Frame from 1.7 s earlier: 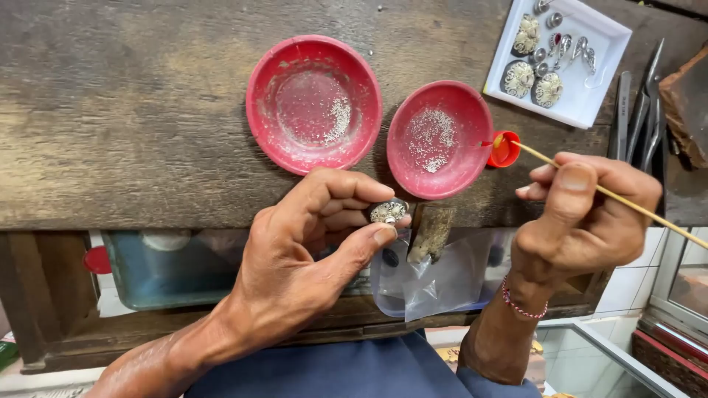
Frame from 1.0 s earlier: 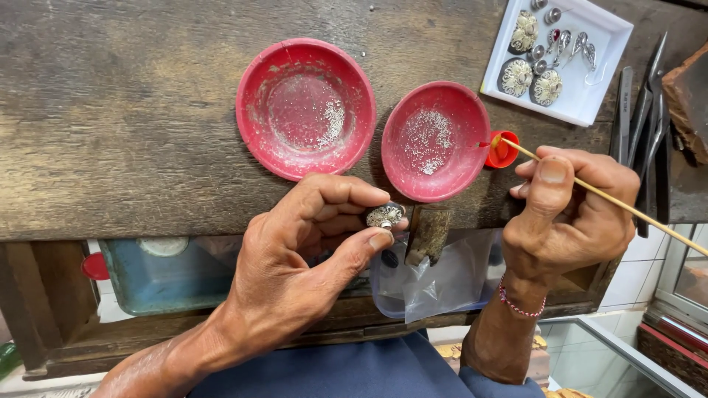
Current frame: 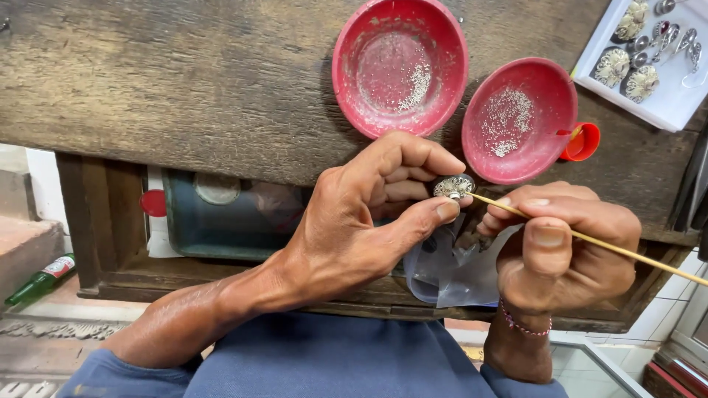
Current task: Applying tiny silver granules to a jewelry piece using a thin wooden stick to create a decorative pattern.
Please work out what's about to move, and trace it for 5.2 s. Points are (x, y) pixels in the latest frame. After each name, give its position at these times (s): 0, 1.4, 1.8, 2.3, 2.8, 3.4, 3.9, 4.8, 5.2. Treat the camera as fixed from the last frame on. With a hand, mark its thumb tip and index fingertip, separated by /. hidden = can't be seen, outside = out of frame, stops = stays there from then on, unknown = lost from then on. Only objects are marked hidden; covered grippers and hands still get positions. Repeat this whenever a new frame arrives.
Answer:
thin wooden stick: (592, 240) (586, 234) (586, 235) (634, 220) (619, 209) (616, 207) (620, 208) (624, 207) (607, 215)
right hand: (550, 212)/(541, 205) (538, 200)/(525, 209) (540, 199)/(523, 207) (589, 173)/(564, 174) (573, 168)/(553, 170) (569, 169)/(561, 169) (578, 170)/(560, 169) (576, 167)/(557, 161) (586, 202)/(573, 190)

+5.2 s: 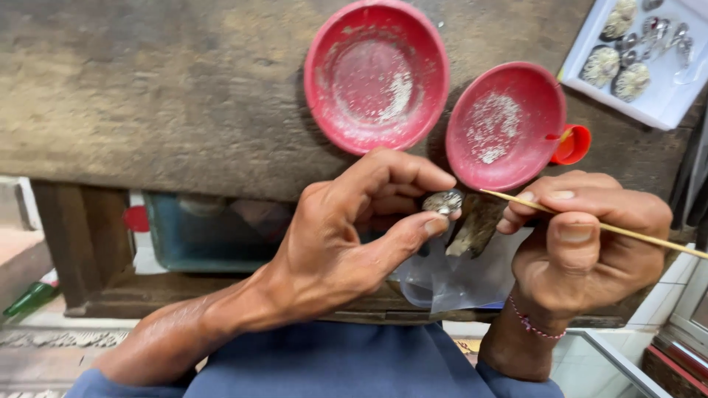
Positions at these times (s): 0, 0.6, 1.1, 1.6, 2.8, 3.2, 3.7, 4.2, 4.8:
thin wooden stick: (600, 226) (588, 239) (583, 237) (585, 238) (588, 240) (585, 236) (591, 240) stops
right hand: (577, 214)/(565, 199) (543, 225)/(531, 213) (536, 221)/(523, 213) (535, 222)/(524, 211) (542, 220)/(527, 211) (539, 218)/(525, 213) (546, 221)/(534, 213) (551, 232)/(543, 214) (548, 230)/(541, 213)

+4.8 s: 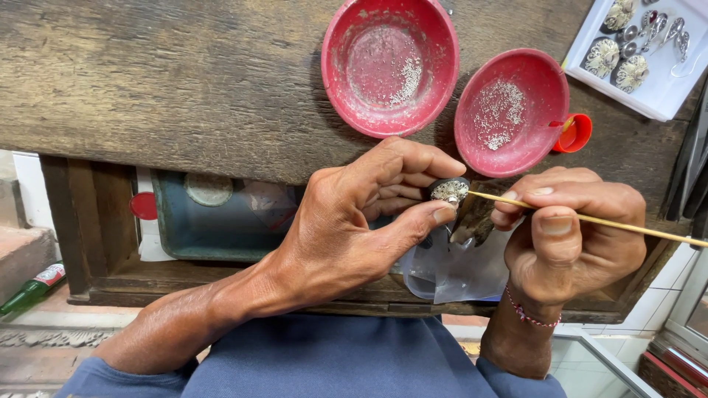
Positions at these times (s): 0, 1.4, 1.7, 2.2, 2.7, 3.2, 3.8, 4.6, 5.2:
thin wooden stick: (592, 219) (600, 209) (601, 206) (601, 206) (601, 208) (676, 206) (703, 202) (680, 198) (601, 232)
left hand: (451, 214)/(455, 170) (454, 220)/(475, 183) (453, 218)/(473, 179) (453, 217)/(463, 172) (459, 224)/(464, 177) (457, 218)/(451, 179) (458, 216)/(460, 174) (459, 214)/(459, 171) (461, 216)/(462, 177)
right hand: (552, 207)/(544, 195) (557, 187)/(541, 189) (567, 185)/(549, 187) (574, 185)/(556, 185) (576, 191)/(557, 187) (640, 165)/(618, 168) (651, 146)/(636, 150) (663, 157)/(646, 166) (573, 208)/(555, 199)

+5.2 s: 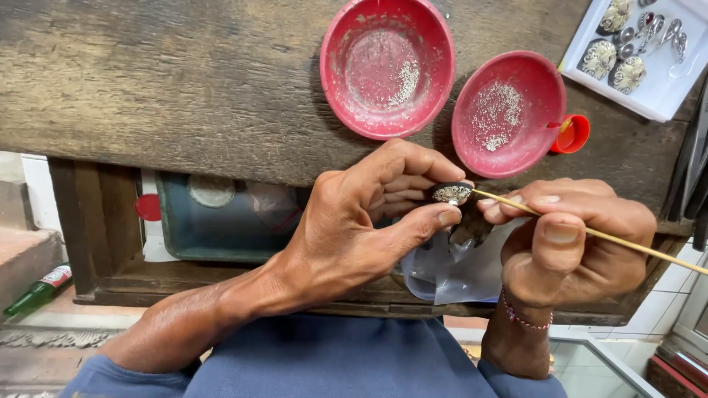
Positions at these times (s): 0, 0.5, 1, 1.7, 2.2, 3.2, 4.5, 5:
thin wooden stick: (594, 232) (590, 238) (589, 234) (589, 229) (587, 225) (593, 228) (598, 191) (598, 191)
right hand: (566, 208)/(550, 199) (549, 209)/(531, 201) (544, 207)/(529, 200) (552, 201)/(527, 198) (551, 196)/(532, 195) (549, 202)/(527, 196) (555, 162)/(543, 166) (557, 160)/(544, 164)

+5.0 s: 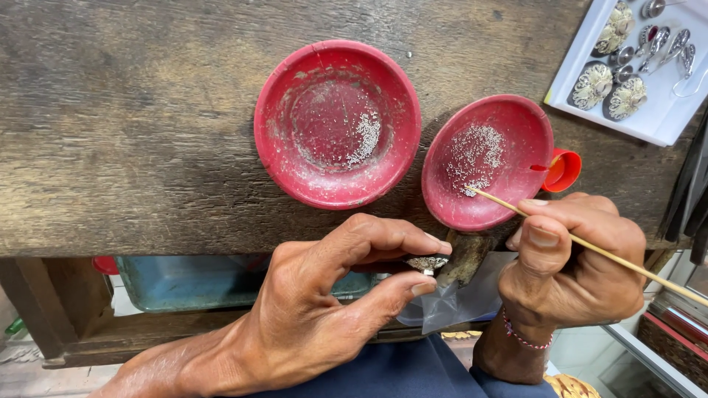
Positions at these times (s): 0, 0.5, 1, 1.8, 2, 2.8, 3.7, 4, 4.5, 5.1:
thin wooden stick: (591, 247) (588, 245) (586, 244) (587, 245) (598, 261) (581, 311) (580, 310) (579, 309) (575, 307) (575, 304)
left hand: (430, 283)/(434, 248) (431, 283)/(433, 248) (430, 283)/(431, 247) (430, 282)/(431, 247) (432, 286)/(430, 246) (430, 298)/(425, 256) stops
right hand: (545, 213)/(532, 205) (542, 213)/(529, 205) (542, 215)/(529, 207) (541, 214)/(534, 209) (559, 231)/(547, 222) (531, 289)/(521, 260) (534, 287)/(518, 261) (530, 287)/(515, 260) stops

